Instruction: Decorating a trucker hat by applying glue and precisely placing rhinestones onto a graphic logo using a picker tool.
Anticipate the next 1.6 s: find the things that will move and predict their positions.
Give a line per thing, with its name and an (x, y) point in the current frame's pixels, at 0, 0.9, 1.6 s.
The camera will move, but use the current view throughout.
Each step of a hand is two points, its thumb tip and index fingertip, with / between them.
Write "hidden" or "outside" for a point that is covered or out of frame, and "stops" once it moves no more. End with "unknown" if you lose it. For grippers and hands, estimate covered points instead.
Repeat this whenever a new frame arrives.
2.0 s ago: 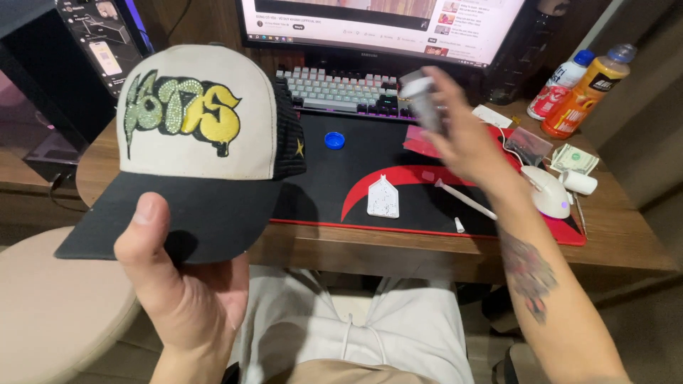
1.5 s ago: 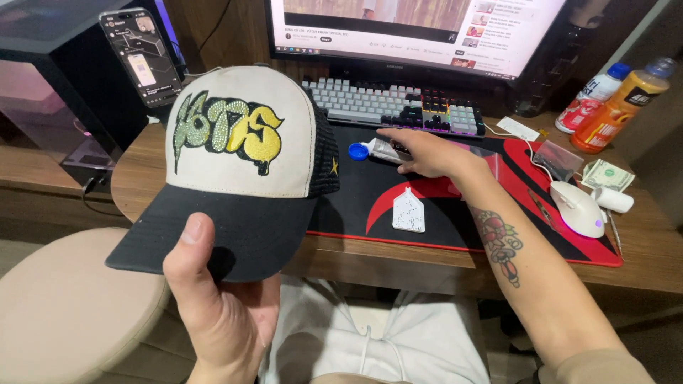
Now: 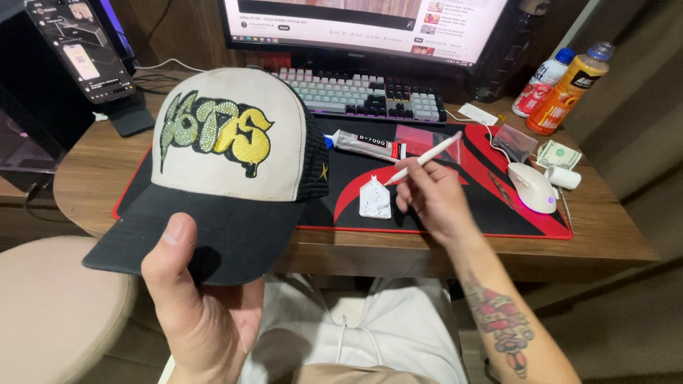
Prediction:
black and cream trucker hat: (216, 176) (230, 178) (235, 179)
white picker pen with pink end: (425, 158) (396, 166) (394, 166)
left hand: (177, 223)/(169, 152) (198, 220)/(185, 156) (200, 221)/(187, 155)
right hand: (409, 164)/(398, 167) (378, 181)/(381, 192) (375, 183)/(380, 194)

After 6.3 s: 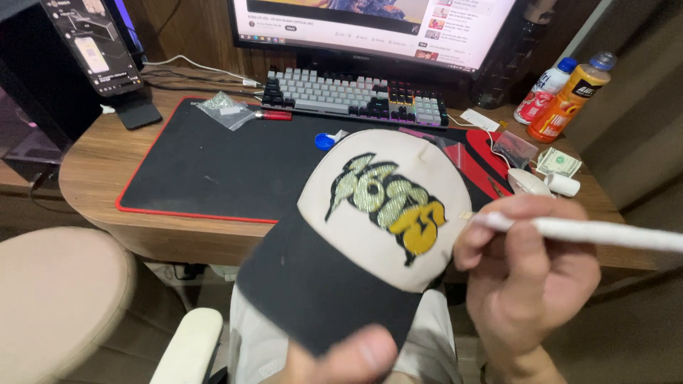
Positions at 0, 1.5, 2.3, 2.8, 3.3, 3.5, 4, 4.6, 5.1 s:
black and cream trucker hat: (357, 237) (292, 130) (296, 135) (311, 149) (357, 178) (364, 181) stops
white picker pen with pink end: (592, 231) (395, 168) (405, 161) (451, 152) (542, 195) (517, 200) (511, 202) stops
left hand: outside/(336, 303) (258, 140)/(281, 115) (267, 147)/(287, 118) (315, 188)/(311, 143) (409, 265)/(411, 196) (409, 263)/(413, 200) stops
right hand: (523, 224)/(515, 216) (378, 183)/(382, 187) (382, 178)/(382, 182) (448, 151)/(434, 155) (468, 180)/(460, 177) (447, 180)/(445, 179) (440, 182)/(439, 181) stops

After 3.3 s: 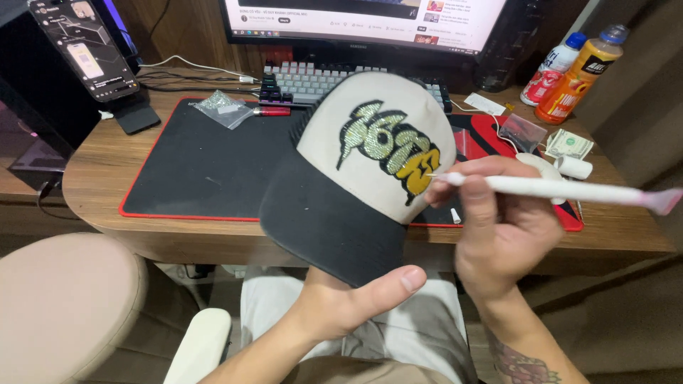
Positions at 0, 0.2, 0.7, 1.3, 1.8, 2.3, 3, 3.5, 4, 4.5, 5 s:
white picker pen with pink end: hidden hidden hidden hidden hidden hidden hidden hidden (526, 175) (486, 222) (485, 224)
left hand: (415, 269)/(415, 195) (415, 265)/(417, 198) (413, 266)/(411, 199) (416, 268)/(416, 198) (416, 268)/(412, 199) (418, 270)/(417, 200) (417, 270)/(414, 198) (411, 269)/(406, 207) (404, 258)/(398, 201) (401, 251)/(412, 259) (401, 257)/(420, 255)
right hand: (474, 176)/(466, 173) (452, 176)/(450, 175) (446, 179)/(445, 177) (443, 179)/(442, 177) (443, 178)/(442, 177) (443, 180)/(443, 177) (439, 186)/(438, 179) (431, 197)/(432, 186) (472, 181)/(469, 174) (456, 233)/(440, 233) (447, 232)/(432, 230)

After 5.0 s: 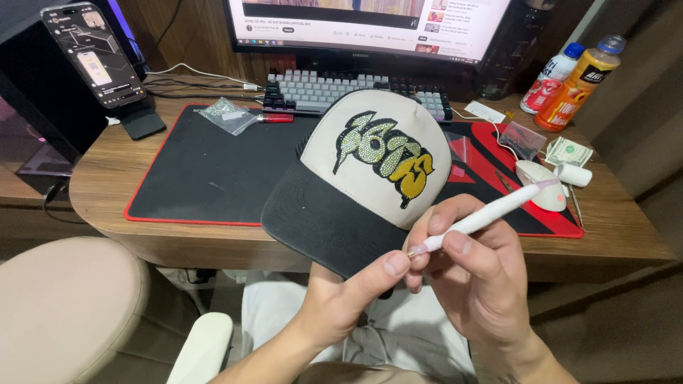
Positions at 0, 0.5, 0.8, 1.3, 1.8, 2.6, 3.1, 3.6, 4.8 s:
black and cream trucker hat: (356, 186) (290, 155) (285, 151) (288, 151) (317, 178) (364, 217) (377, 218) (380, 216) (388, 221)
white picker pen with pink end: (482, 218) (473, 176) (422, 199) (426, 202) (426, 202) hidden hidden hidden hidden
metal tweezers: (505, 181) (505, 181) (505, 181) (508, 179) (510, 178) (533, 236) (567, 272) (559, 262) (569, 268)
left hand: (403, 259)/(422, 258) (292, 199)/(280, 147) (275, 199)/(262, 144) (275, 197)/(259, 142) (312, 232)/(291, 173) (387, 302)/(356, 245) (390, 316)/(371, 242) (394, 321)/(369, 247) (415, 336)/(408, 248)
right hand: (448, 235)/(434, 233) (460, 158)/(456, 143) (425, 195)/(406, 181) (490, 170)/(493, 159) (506, 188)/(519, 186) (515, 252)/(511, 215) (507, 259)/(503, 243) (505, 239)/(502, 237) (523, 249)/(519, 238)

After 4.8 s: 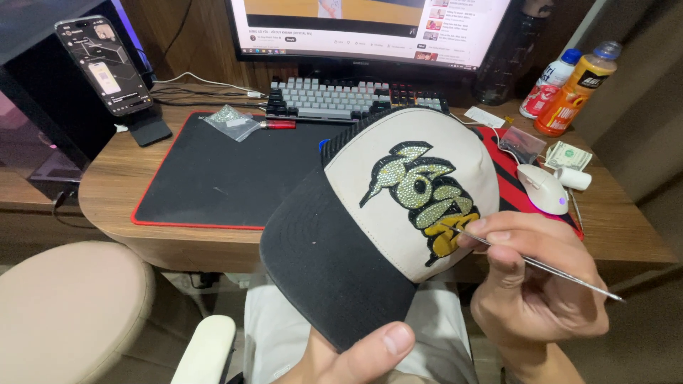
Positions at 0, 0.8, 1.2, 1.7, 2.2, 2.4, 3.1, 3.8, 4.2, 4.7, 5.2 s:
metal tweezers: (539, 265) (540, 264) (543, 266) (536, 268) (529, 265) (533, 264) (534, 273) stops
left hand: (404, 335)/(401, 250) (407, 335)/(393, 253) (405, 341)/(396, 254) (408, 340)/(397, 249) (407, 341)/(396, 249) (407, 339)/(395, 249) (408, 338)/(392, 248) (406, 341)/(389, 258) (408, 342)/(393, 249) stops
right hand: (507, 250)/(506, 240) (511, 244)/(506, 239) (509, 243)/(510, 240) (503, 245)/(498, 244) (498, 244)/(494, 243) (501, 245)/(495, 245) (496, 248)/(496, 244) (490, 260)/(496, 253) (490, 260)/(496, 253) (493, 259)/(495, 253) (495, 255)/(498, 250)

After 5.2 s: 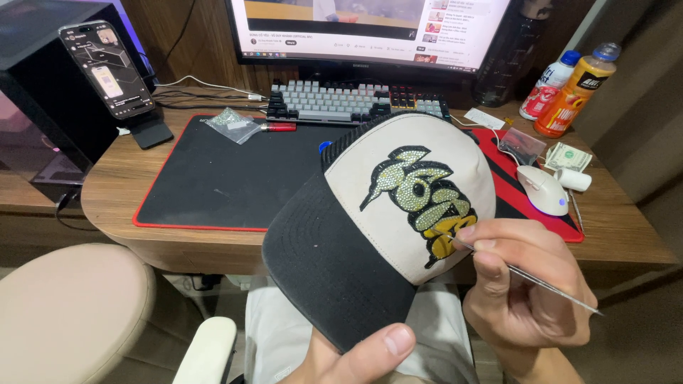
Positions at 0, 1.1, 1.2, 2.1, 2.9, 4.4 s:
black and cream trucker hat: (380, 227) (379, 227) (379, 227) (377, 227) (375, 225) (388, 255)
metal tweezers: (526, 276) (528, 274) (529, 273) (528, 270) (524, 261) (584, 284)
left hand: (405, 342)/(392, 250) (403, 343)/(388, 255) (404, 341)/(390, 257) (402, 336)/(385, 254) (394, 333)/(370, 255) (296, 265)/(362, 226)
right hand: (492, 255)/(496, 250) (495, 256)/(493, 253) (497, 256)/(490, 252) (497, 252)/(494, 246) (494, 243)/(484, 243) (586, 285)/(582, 272)

